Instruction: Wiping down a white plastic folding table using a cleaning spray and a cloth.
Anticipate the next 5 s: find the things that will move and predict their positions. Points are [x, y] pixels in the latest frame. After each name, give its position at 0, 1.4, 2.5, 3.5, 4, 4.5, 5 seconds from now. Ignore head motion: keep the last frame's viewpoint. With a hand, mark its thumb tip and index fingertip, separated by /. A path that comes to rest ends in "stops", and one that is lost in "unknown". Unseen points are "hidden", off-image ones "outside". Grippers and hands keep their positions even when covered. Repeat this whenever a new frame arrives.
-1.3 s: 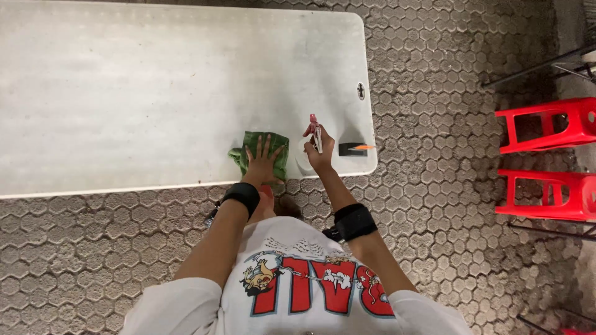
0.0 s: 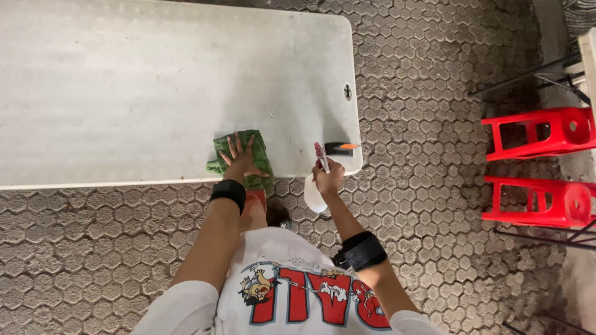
green cloth: [241, 158] hidden [270, 154] [262, 163] [264, 159] [272, 148] [271, 89]
white spray bottle with pink nozzle: [319, 177] [291, 128] [313, 162] [344, 212] [347, 199] [331, 186] [317, 187]
right hand: [313, 168]/[312, 166] [291, 121]/[290, 119] [306, 156]/[308, 157] [338, 197]/[337, 195] [343, 190]/[342, 183] [326, 176]/[327, 174] [314, 178]/[314, 176]

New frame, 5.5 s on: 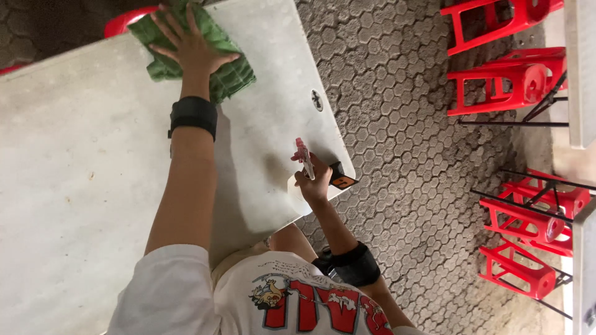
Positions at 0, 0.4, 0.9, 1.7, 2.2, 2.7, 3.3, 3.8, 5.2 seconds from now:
green cloth: [194, 51] [259, 114] [284, 157] [290, 166] [290, 166] [292, 159] [275, 78] hidden [319, 111]
white spray bottle with pink nozzle: [303, 171] [335, 178] [353, 195] [292, 222] [234, 205] [237, 202] [239, 180] [241, 171] [282, 195]
left hand: [238, 55]/[186, 4] [293, 139]/[273, 86] [319, 178]/[304, 134] [310, 220]/[278, 196] [239, 197]/[231, 185] [245, 195]/[233, 183] [236, 168]/[228, 167] [250, 160]/[229, 159] [287, 188]/[276, 185]
right hand: [301, 172]/[297, 153] [334, 179]/[330, 163] [349, 196]/[342, 187] [294, 243]/[288, 219] [251, 227]/[242, 200] [275, 155]/[271, 132] [256, 78]/[252, 53] unknown

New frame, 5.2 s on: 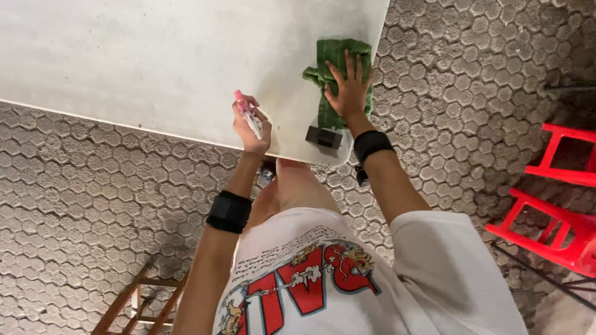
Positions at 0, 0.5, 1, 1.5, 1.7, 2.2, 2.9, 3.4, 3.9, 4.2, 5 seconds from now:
green cloth: [343, 82] [338, 86] [338, 86] [338, 86] [338, 86] [334, 94] [308, 137] [305, 117] [323, 37] [319, 29] [262, 122]
white spray bottle with pink nozzle: [250, 118] [259, 121] [259, 115] [259, 112] [257, 108] [254, 111] [248, 89] [237, 92] [228, 76] [220, 67] [189, 65]
black table number stand with orange 6: [324, 138] [324, 138] [314, 126] [320, 2] outside outside stops
left hand: [260, 117]/[251, 104] [267, 119]/[259, 106] [270, 112]/[258, 98] [270, 107]/[256, 97] [271, 105]/[252, 93] [260, 102]/[251, 94] [261, 95]/[249, 75] [251, 96]/[237, 74] [241, 77]/[228, 60] [231, 72]/[218, 53] [204, 65]/[184, 39]
right hand: [325, 87]/[327, 63] [322, 157]/[325, 109] [313, 139]/[309, 131] [314, 21]/[316, 8] [313, 1]/outside [314, 90]/[319, 62] [286, 137]/[296, 107] [292, 97]/[303, 68] [306, 31]/[325, 2] [306, 26]/outside [261, 121]/[284, 78]

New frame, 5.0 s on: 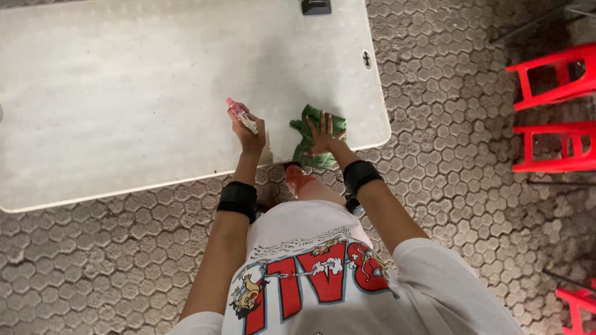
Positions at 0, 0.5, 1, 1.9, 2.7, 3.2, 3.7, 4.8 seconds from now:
green cloth: [319, 136] [310, 132] [313, 117] [296, 118] [277, 122] [286, 109] [285, 108] [261, 128]
white spray bottle with pink nozzle: [246, 120] [229, 128] [248, 112] [237, 102] [215, 102] [207, 114] [210, 114] [196, 119]
left hand: [256, 116]/[240, 101] [239, 121]/[223, 106] [258, 114]/[247, 100] [246, 107]/[237, 86] [223, 106]/[217, 87] [214, 113]/[209, 102] [219, 114]/[210, 101] [205, 122]/[197, 103]
right hand: [301, 154]/[308, 114] [295, 153]/[300, 118] [296, 136]/[305, 100] [286, 123]/[305, 98] [269, 128]/[291, 106] [275, 121]/[292, 92] [277, 117]/[291, 92] [264, 132]/[275, 112]

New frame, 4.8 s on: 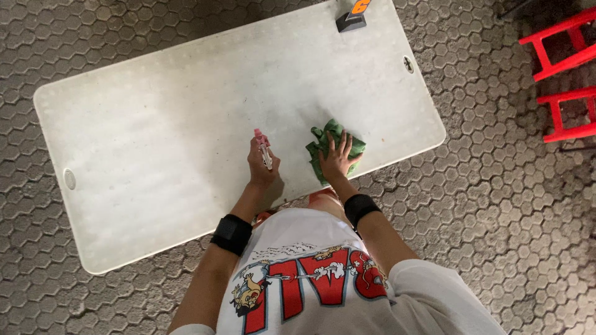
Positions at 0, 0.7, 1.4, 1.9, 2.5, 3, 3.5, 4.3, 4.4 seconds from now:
green cloth: [335, 150] [341, 144] [333, 149] [320, 164] [325, 164] [328, 160] [325, 153] [312, 172] [310, 174]
right hand: [319, 151]/[329, 130] [327, 150]/[327, 129] [319, 152]/[323, 131] [307, 169]/[312, 147] [313, 173]/[308, 151] [318, 170]/[310, 150] [312, 158]/[314, 136] [299, 177]/[302, 155] [298, 180]/[299, 158]

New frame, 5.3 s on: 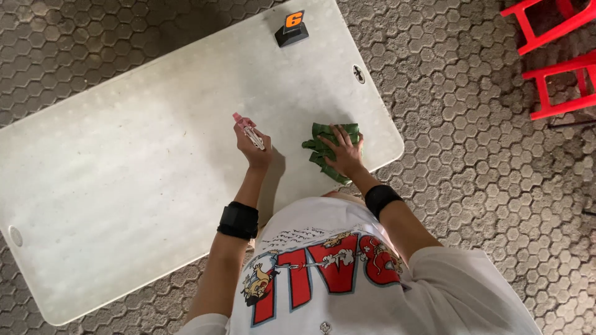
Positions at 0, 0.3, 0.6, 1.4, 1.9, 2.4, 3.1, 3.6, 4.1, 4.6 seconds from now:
green cloth: [334, 149] [332, 145] [338, 138] [320, 158] [278, 179] [253, 187] [259, 185] [217, 174] [161, 237] [215, 204]
white spray bottle with pink nozzle: [251, 135] [249, 133] [258, 134] [236, 172] [220, 186] [172, 214] [192, 212] [192, 249] [180, 299] [183, 258]
left hand: [261, 134]/[243, 116] [257, 130]/[246, 117] [267, 134]/[255, 121] [248, 171]/[234, 154] [232, 187]/[213, 170] [171, 210]/[158, 199] [203, 209]/[179, 200] [201, 245]/[176, 238] [188, 290]/[167, 296] [185, 249]/[178, 244]
right hand: [324, 160]/[319, 137] [322, 155]/[317, 132] [323, 148]/[323, 124] [302, 162]/[311, 141] [269, 193]/[262, 173] [248, 205]/[235, 189] [243, 195]/[239, 171] [209, 199]/[196, 166] [168, 266]/[138, 241] [213, 222]/[198, 206]

